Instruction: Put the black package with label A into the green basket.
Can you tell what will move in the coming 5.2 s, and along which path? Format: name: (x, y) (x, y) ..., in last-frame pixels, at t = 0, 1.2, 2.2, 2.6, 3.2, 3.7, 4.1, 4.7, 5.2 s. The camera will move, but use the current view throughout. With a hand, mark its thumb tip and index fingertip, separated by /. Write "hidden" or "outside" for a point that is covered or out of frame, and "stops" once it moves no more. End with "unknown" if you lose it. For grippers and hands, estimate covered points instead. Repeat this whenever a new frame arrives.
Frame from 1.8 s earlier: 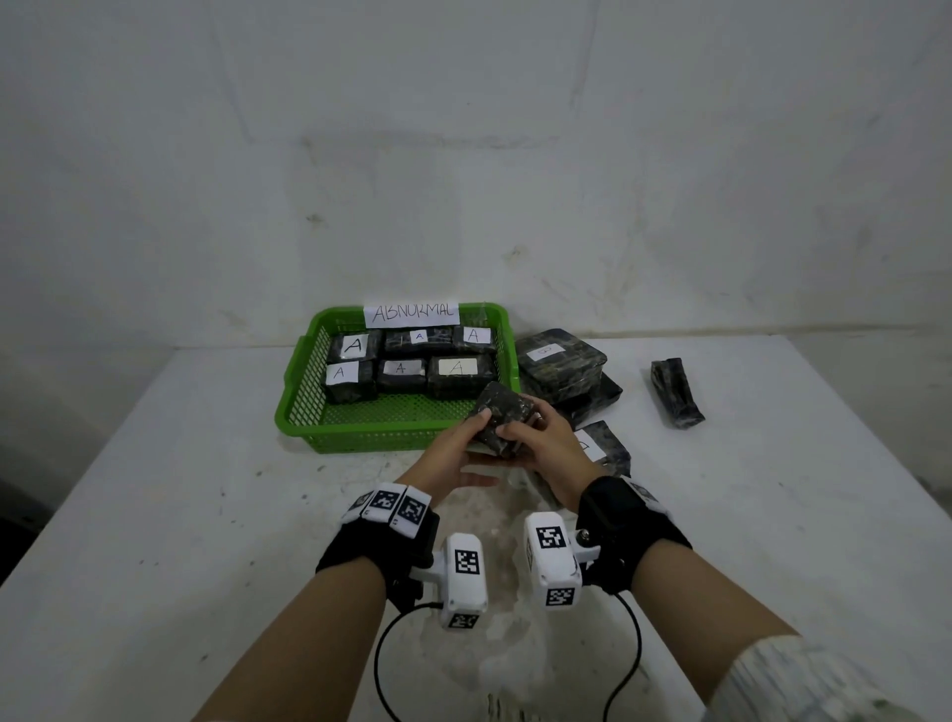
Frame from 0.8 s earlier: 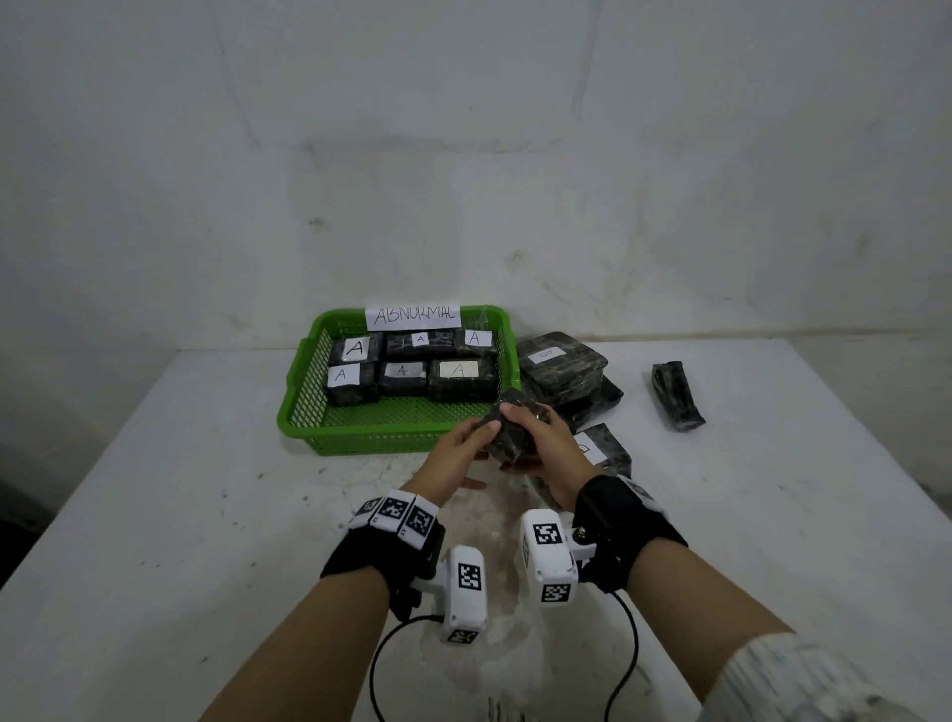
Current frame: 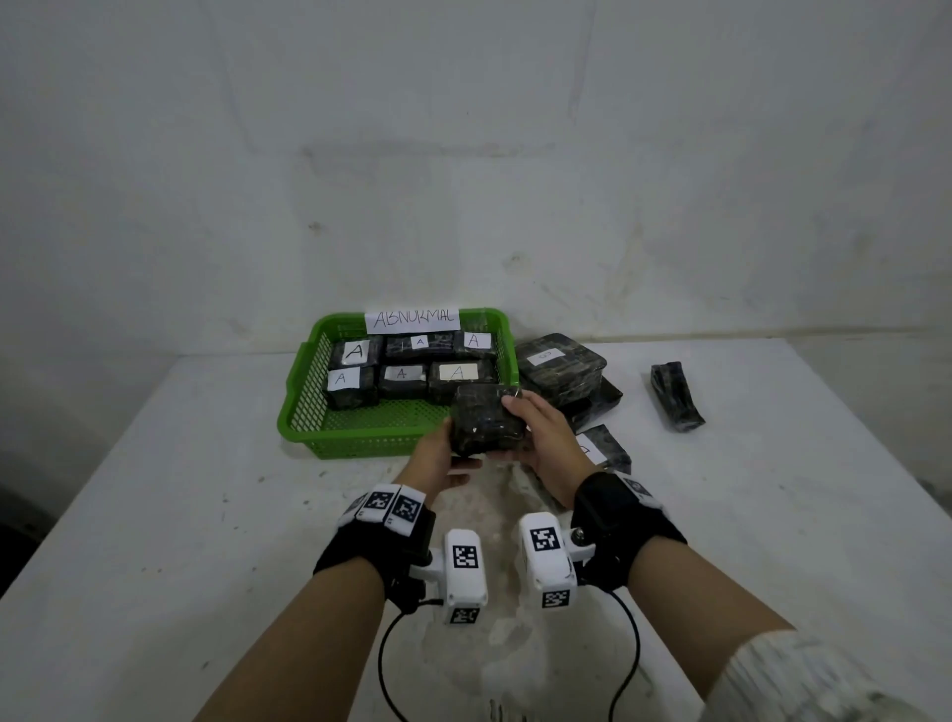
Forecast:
black package with red A label: (486, 418) (487, 423) (479, 431) (475, 422) (485, 432) (491, 435) (487, 423) (518, 409) (457, 392)
left hand: (454, 417)/(474, 427) (470, 407)/(468, 407) (483, 413)/(485, 424) (472, 407)/(475, 423) (445, 407)/(483, 460) (482, 406)/(477, 391) (492, 413)/(477, 385) (492, 409)/(482, 406) (417, 395)/(419, 397)
right hand: (501, 400)/(494, 400) (504, 407)/(491, 409) (490, 427)/(495, 413) (483, 423)/(484, 409) (484, 421)/(492, 410) (485, 423)/(484, 436) (495, 440)/(490, 430) (529, 441)/(525, 381) (481, 397)/(479, 394)

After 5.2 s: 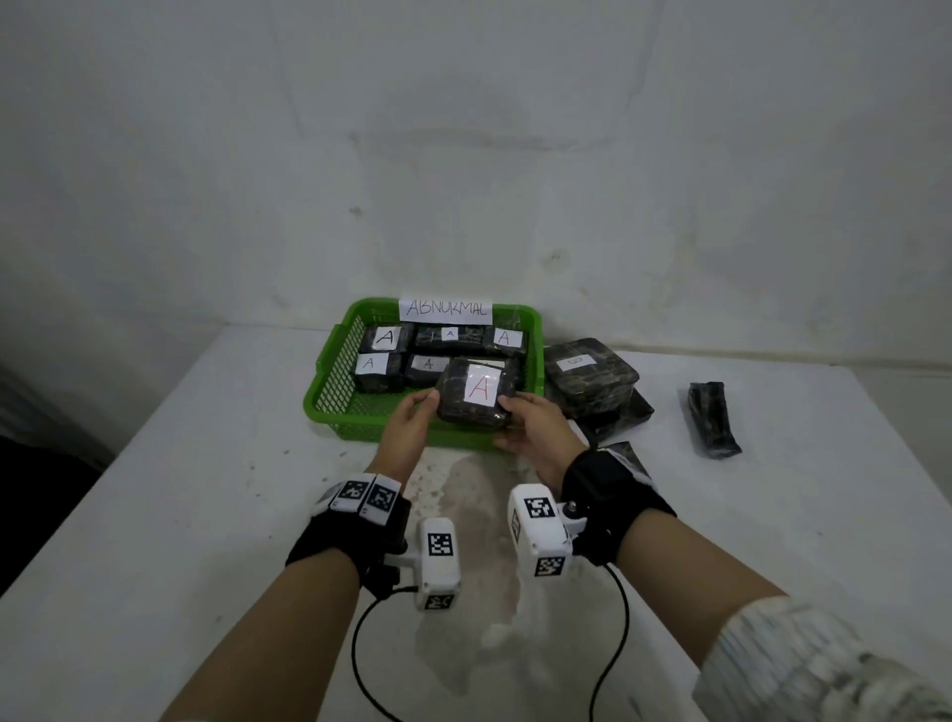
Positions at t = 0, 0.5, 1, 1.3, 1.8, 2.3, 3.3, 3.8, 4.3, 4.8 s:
black package with red A label: (476, 392) (399, 375) (378, 389) stops
black package with black A label: (625, 414) (625, 414) (625, 414) (625, 414) (625, 414) (613, 417) (634, 396) (613, 350) (515, 384) (505, 393)
large flat black package with B label: (589, 371) (589, 371) (589, 371) (589, 371) (589, 371) (589, 371) (589, 371) (582, 330) (610, 389) (610, 389)
left hand: (434, 391)/(438, 392) (338, 382)/(316, 370) (341, 394)/(326, 373) (344, 392)/(329, 374) (478, 398)/(467, 378) (529, 424)/(530, 424) (529, 424)/(529, 425) (536, 405)/(529, 407) (500, 339)/(502, 346) (495, 361)/(500, 354)
right hand: (498, 399)/(498, 396) (416, 374)/(423, 380) (393, 391)/(401, 402) (393, 386)/(406, 400) (565, 363)/(583, 350) (628, 413)/(610, 407) (595, 400)/(621, 412) (587, 370)/(625, 352) (531, 354)/(541, 352) (510, 367)/(507, 363)

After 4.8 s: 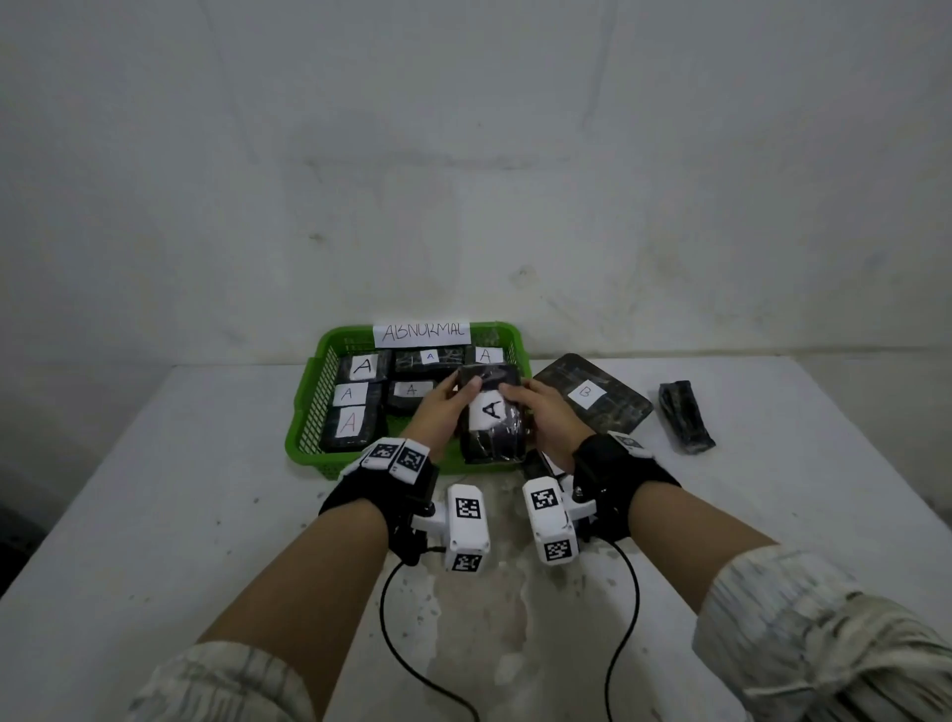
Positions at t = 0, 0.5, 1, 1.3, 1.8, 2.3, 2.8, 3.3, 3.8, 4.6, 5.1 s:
black package with black A label: (492, 414) (493, 415) (497, 417) (501, 424) (501, 438) (481, 430) (489, 437) (488, 425) (497, 414) (488, 434) (490, 435)
left hand: (482, 382)/(484, 375) (485, 419)/(473, 389) (487, 432)/(475, 393) (491, 445)/(476, 397) (489, 421)/(481, 393) (485, 407)/(485, 398) (480, 401)/(475, 396) (483, 428)/(481, 408) (482, 434)/(473, 399) (480, 419)/(479, 409) (490, 430)/(490, 413)
right hand: (498, 387)/(493, 383) (493, 408)/(492, 391) (494, 459)/(500, 391) (499, 412)/(497, 395) (500, 398)/(495, 397) (489, 403)/(495, 399) (498, 402)/(501, 403) (494, 412)/(499, 399) (493, 429)/(498, 400) (507, 393)/(508, 402) (495, 415)/(508, 401)

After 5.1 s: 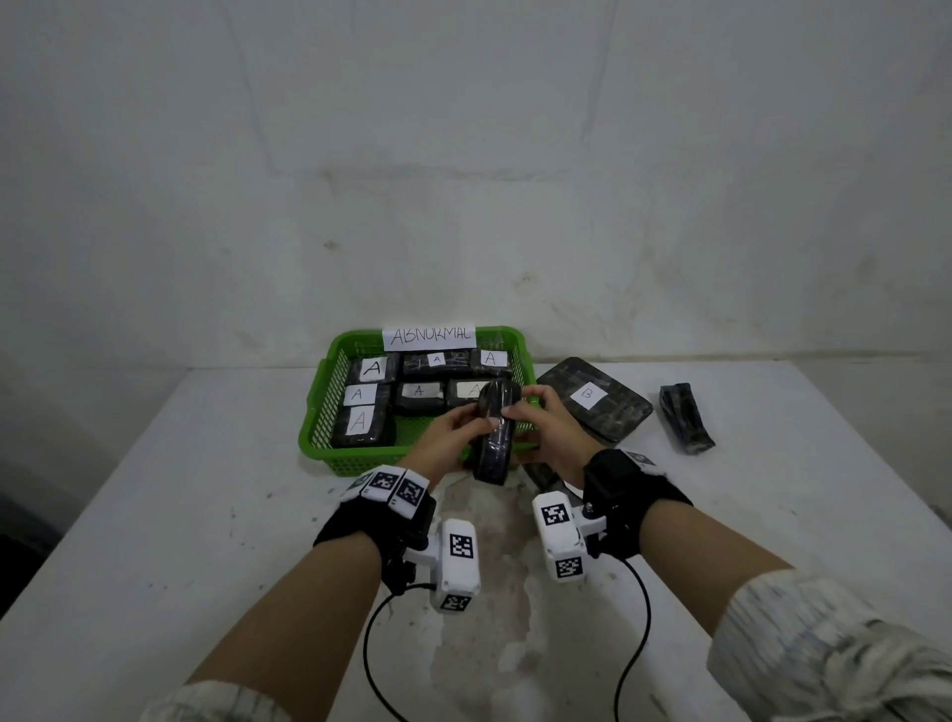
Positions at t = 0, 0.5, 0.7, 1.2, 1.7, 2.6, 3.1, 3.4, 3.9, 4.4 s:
black package with black A label: (495, 430) (495, 423) (495, 419) (502, 418) (502, 427) (485, 423) (492, 420) (488, 418) (483, 417) (475, 417)
left hand: (495, 423)/(495, 408) (498, 437)/(494, 401) (498, 433)/(495, 402) (500, 446)/(491, 385) (489, 397)/(493, 421) (477, 397)/(472, 381) (494, 435)/(480, 382) (481, 408)/(477, 386) (479, 409)/(471, 388) (444, 398)/(463, 423)
right hand: (500, 409)/(513, 397) (496, 413)/(516, 390) (489, 423)/(503, 387) (513, 385)/(483, 399) (498, 392)/(491, 383) (480, 429)/(469, 404) (489, 408)/(471, 415) (488, 407)/(476, 418) (485, 420)/(478, 415) (487, 426)/(493, 436)

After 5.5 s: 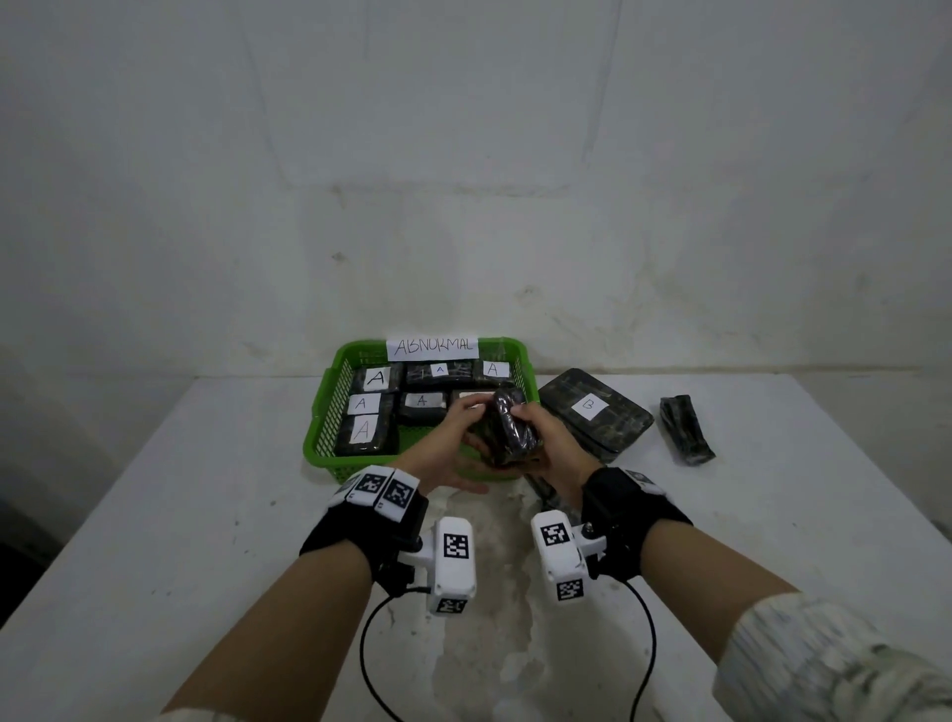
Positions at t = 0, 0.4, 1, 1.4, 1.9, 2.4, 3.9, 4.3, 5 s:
black package with black A label: (507, 427) (503, 441) (483, 446) (475, 436) (456, 420) (429, 444) stops
narrow black package with A label: (686, 429) (686, 429) (686, 429) (686, 429) (686, 429) (686, 429) (674, 428) (625, 366) (516, 446)
left hand: (485, 407)/(494, 402) (505, 415)/(493, 418) (472, 404)/(478, 424) (450, 423)/(445, 417) (406, 460)/(388, 439) (422, 457)/(408, 475) (597, 457)/(543, 420) (556, 411)/(541, 404) (514, 422)/(507, 412)
right hand: (511, 405)/(492, 412) (497, 438)/(495, 435) (493, 437)/(497, 441) (500, 432)/(508, 434) (469, 416)/(490, 413) (444, 438)/(463, 462) (674, 446)/(695, 431) (618, 396)/(641, 371) (539, 426)/(541, 423)

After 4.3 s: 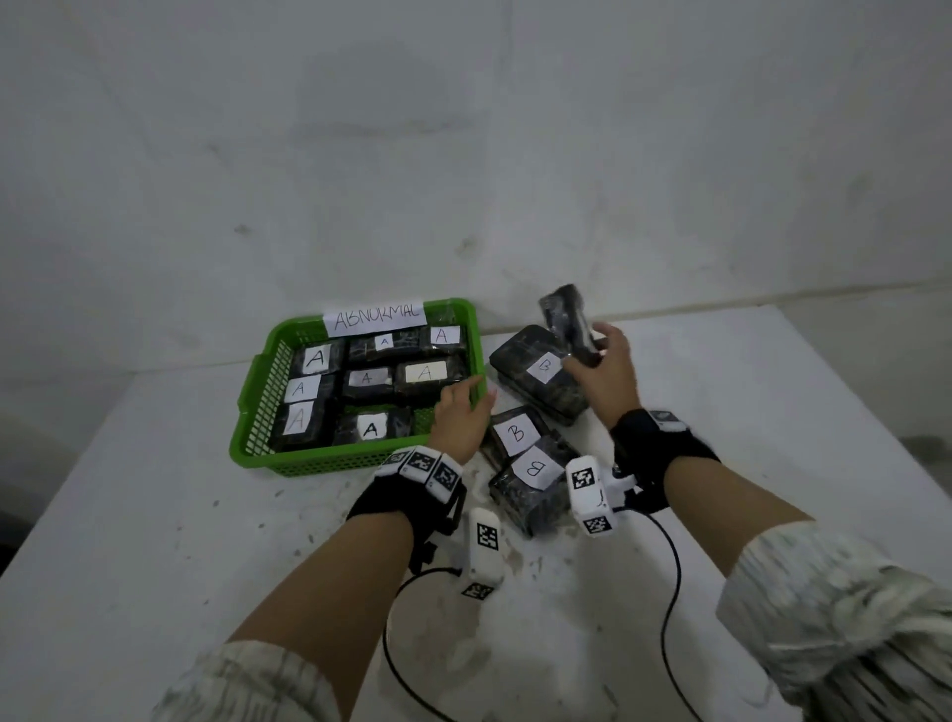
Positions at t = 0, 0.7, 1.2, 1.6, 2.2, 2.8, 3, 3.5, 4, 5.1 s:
narrow black package with A label: (571, 325) (445, 431) (450, 439) (451, 422) (452, 415) (448, 421) (453, 430) (444, 435) (441, 420) (443, 434)
left hand: (492, 384)/(482, 376) (439, 406)/(437, 392) (435, 402)/(441, 394) (443, 424)/(437, 399) (437, 435)/(430, 402) (426, 415)/(430, 409) (438, 438)/(440, 422) (435, 421)/(429, 410) (427, 434)/(414, 404) (439, 434)/(415, 408)
right hand: (563, 359)/(591, 327) (464, 409)/(470, 403) (453, 396)/(453, 390) (447, 408)/(457, 381) (441, 447)/(439, 400) (451, 422)/(474, 409) (460, 394)/(474, 383) (447, 412)/(447, 397) (432, 458)/(449, 410) (442, 442)/(447, 413)

